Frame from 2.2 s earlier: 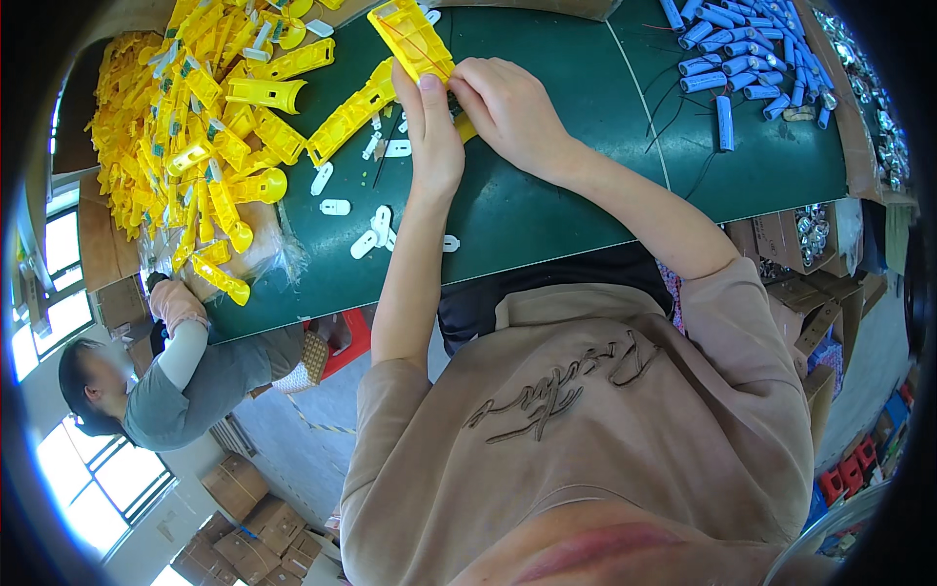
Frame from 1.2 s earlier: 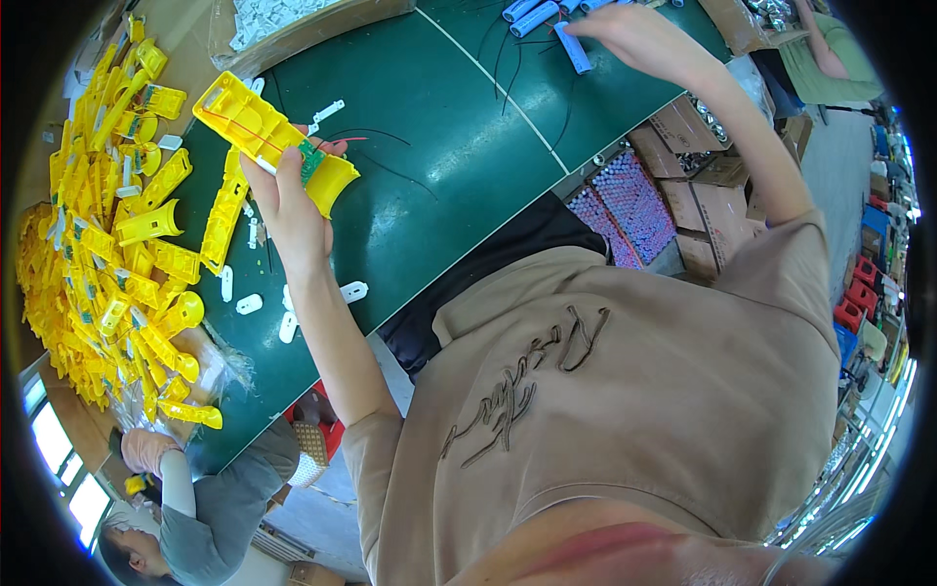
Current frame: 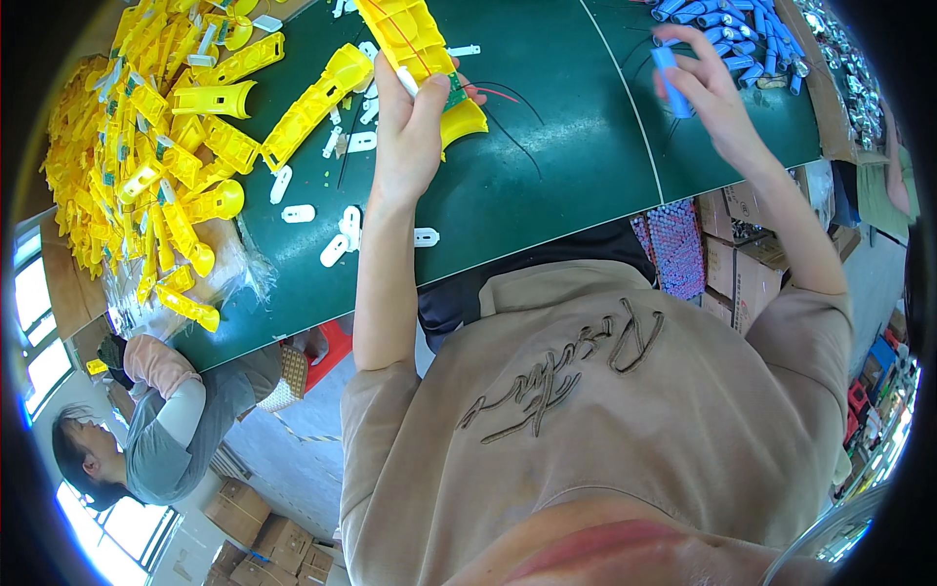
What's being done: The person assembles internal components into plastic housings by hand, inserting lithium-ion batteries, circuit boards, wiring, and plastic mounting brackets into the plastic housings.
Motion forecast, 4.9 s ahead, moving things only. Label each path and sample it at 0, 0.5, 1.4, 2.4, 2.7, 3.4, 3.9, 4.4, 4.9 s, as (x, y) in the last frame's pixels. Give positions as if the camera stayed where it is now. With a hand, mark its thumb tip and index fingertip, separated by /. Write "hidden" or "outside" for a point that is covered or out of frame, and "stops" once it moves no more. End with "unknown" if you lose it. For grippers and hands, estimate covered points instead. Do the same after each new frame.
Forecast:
yellow plastic housing with circuit board: (420, 56) (417, 55) (433, 63) (405, 55) (407, 56) (448, 56) (439, 57) (440, 60) (447, 61)
blue lithium-ion battery: (672, 81) (478, 83) (442, 40) (393, 51) (401, 53) (457, 58) (447, 56) (465, 64) (469, 65)
left hand: (441, 74)/(426, 42) (409, 60)/(413, 44) (458, 77)/(443, 45) (414, 89)/(406, 61) (422, 94)/(411, 60) (472, 112)/(455, 56) (465, 109)/(446, 53) (469, 117)/(450, 65) (482, 114)/(453, 65)
right hand: (660, 80)/(651, 57) (438, 89)/(452, 73) (425, 26)/(425, 3) outside outside outside outside outside outside

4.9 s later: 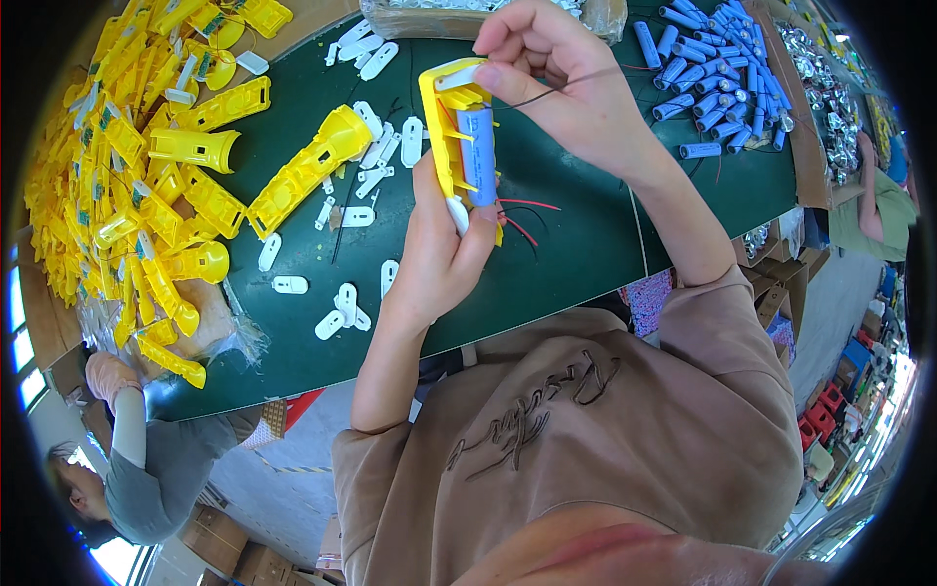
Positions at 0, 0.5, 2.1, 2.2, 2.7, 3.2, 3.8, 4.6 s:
yellow plastic housing with circuit board: (454, 146) (458, 156) outside stops
blue lithium-ion battery: (479, 155) (463, 136) hidden hidden hidden hidden hidden hidden
yellow plastic housing: (228, 105) (228, 105) (208, 115) (213, 109) (266, 112) stops
yellow plastic housing: (193, 148) (193, 148) (193, 148) (208, 149) (252, 156) (252, 156) (252, 156) hidden
left hand: (487, 206)/(458, 148) (475, 191)/(468, 143) (216, 171)/(208, 128) (224, 164)/(218, 122) (241, 41)/(202, 42) (213, 41)/(182, 28) (168, 71)/(161, 67) (132, 238)/(120, 221)
right hand: (478, 84)/(477, 52) (484, 114)/(462, 52) outside outside outside outside (285, 36)/(266, 34) (209, 157)/(180, 154)

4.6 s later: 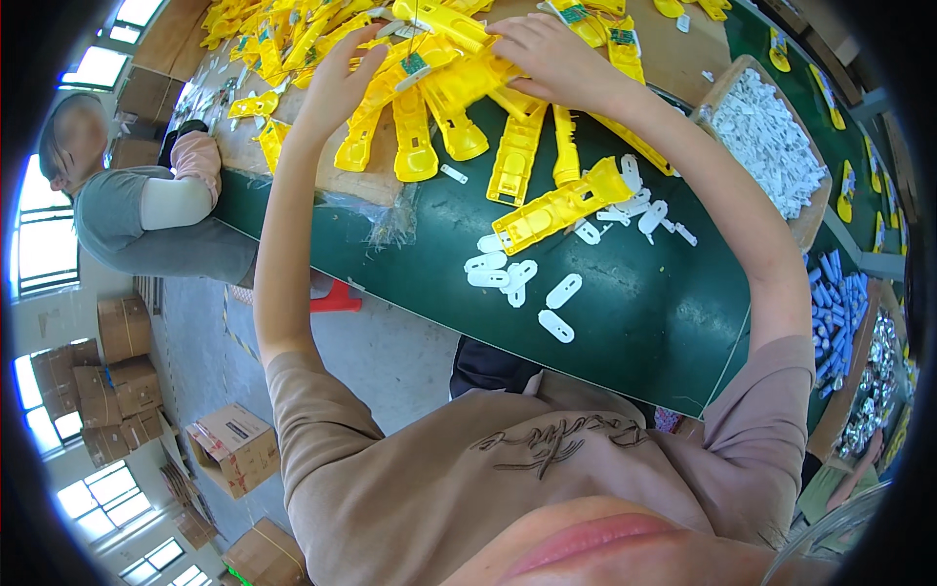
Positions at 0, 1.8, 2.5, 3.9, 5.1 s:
yellow plastic housing with wired module: hidden (639, 132) (666, 229) (661, 233) (653, 259)
white module with wires: hidden (726, 378) (806, 256) (815, 325) (731, 241)
left hand: (384, 51)/(379, 29) (617, 83)/(660, 96) (660, 197)/(684, 216) (659, 233)/(666, 225) (652, 242)/(652, 262)
right hand: (508, 74)/(493, 48) (763, 409)/(742, 302) (834, 258)/(824, 247) (803, 350)/(824, 311) (746, 269)/(751, 252)

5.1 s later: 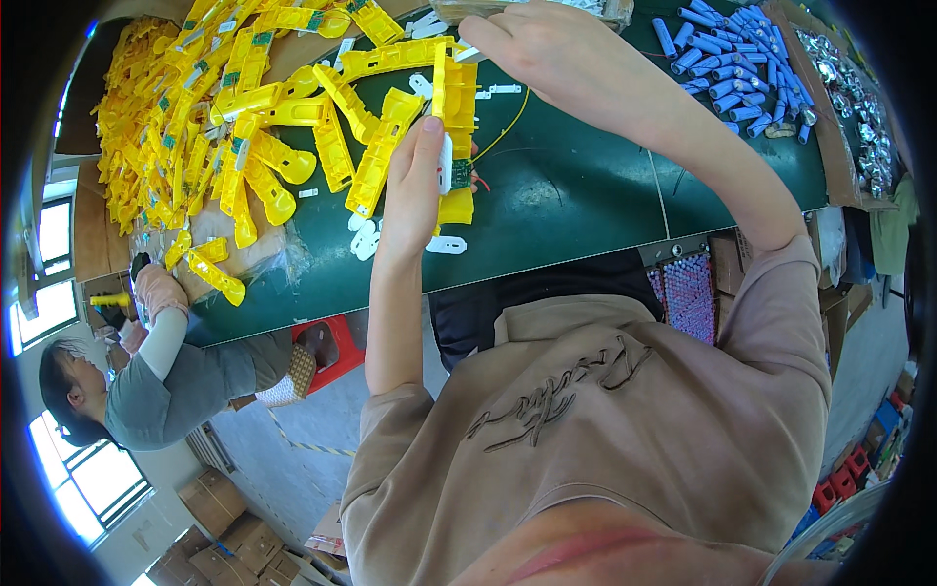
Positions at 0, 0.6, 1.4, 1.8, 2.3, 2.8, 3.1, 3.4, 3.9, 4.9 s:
yellow plastic housing with wired module: (455, 129) (463, 135) (475, 106) (466, 110) (474, 106) (475, 110) (477, 105) (483, 105) (481, 94) (443, 74)
white module with wires: (468, 53) (473, 42) (460, 18) (445, 26) (445, 36) (446, 48) (448, 47) (453, 43) (456, 33) hidden
left hand: (430, 118)/(466, 132) (430, 120)/(480, 131) (433, 121)/(466, 102) (429, 130)/(446, 103) (418, 106)/(441, 79) (432, 71)/(428, 54) (433, 80)/(418, 73) (454, 82)/(440, 84) (486, 116)/(453, 95) (444, 101)/(440, 70)
right hand: (511, 57)/(501, 42) (482, 47)/(483, 34) (467, 75)/(464, 32) (457, 82)/(446, 52) (464, 72)/(460, 38) (470, 98)/(466, 40) (474, 92)/(477, 43) (478, 88)/(478, 44) (484, 77)/(482, 36) (459, 82)/(458, 81)

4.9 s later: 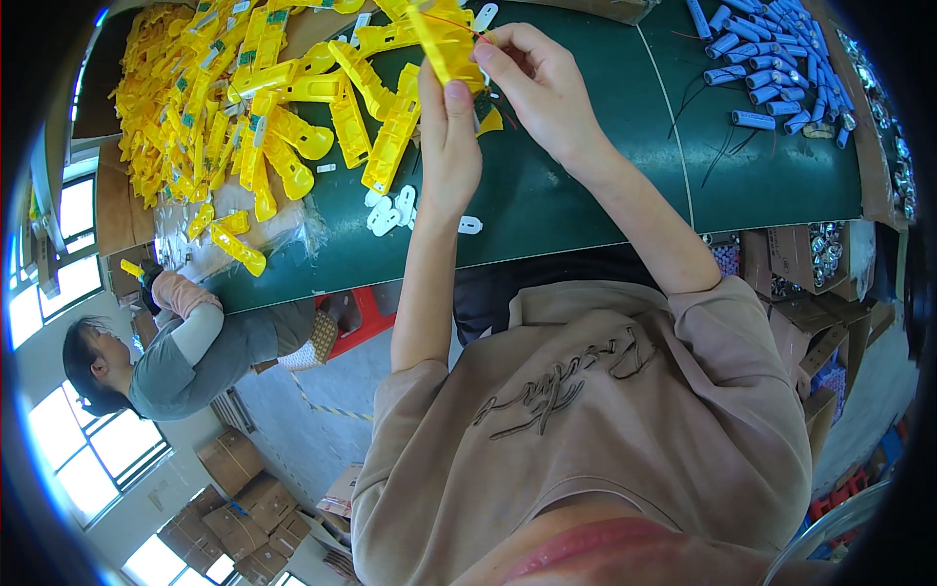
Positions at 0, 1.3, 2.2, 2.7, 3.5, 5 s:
yellow plastic housing with wired module: (455, 51) (412, 52) (407, 58) (426, 55) (412, 75) (423, 56)
left hand: (456, 79)/(453, 47) (405, 63)/(429, 50) (384, 67)/(416, 47) (421, 72)/(441, 65) (394, 80)/(422, 80) (441, 72)/(425, 47)
right hand: (471, 61)/(473, 58) (418, 53)/(423, 50) (435, 81)/(449, 75) (441, 83)/(454, 79) (438, 97)/(445, 85) (448, 68)/(453, 67)

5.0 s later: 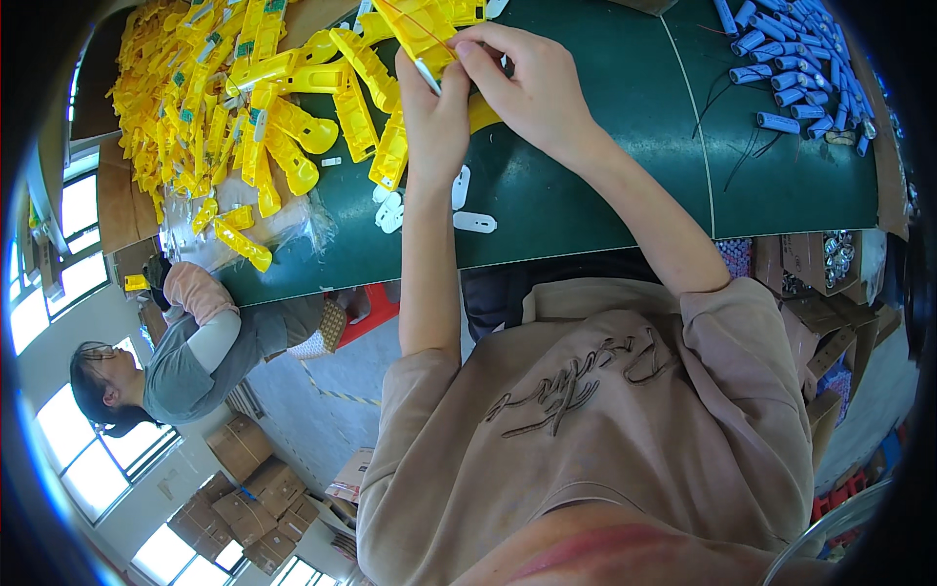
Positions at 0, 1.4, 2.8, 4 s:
yellow plastic housing with wired module: (435, 44) (480, 48) (501, 63) (481, 69)
blue lithium-ion battery: (750, 73) (742, 80) (503, 47) (473, 47)
left hand: (455, 61)/(437, 34) (486, 68)/(488, 43) (522, 79)/(515, 53) (486, 87)/(492, 67)
right hand: (463, 57)/(468, 56) (751, 85)/(741, 66) (503, 22)/(506, 8) outside

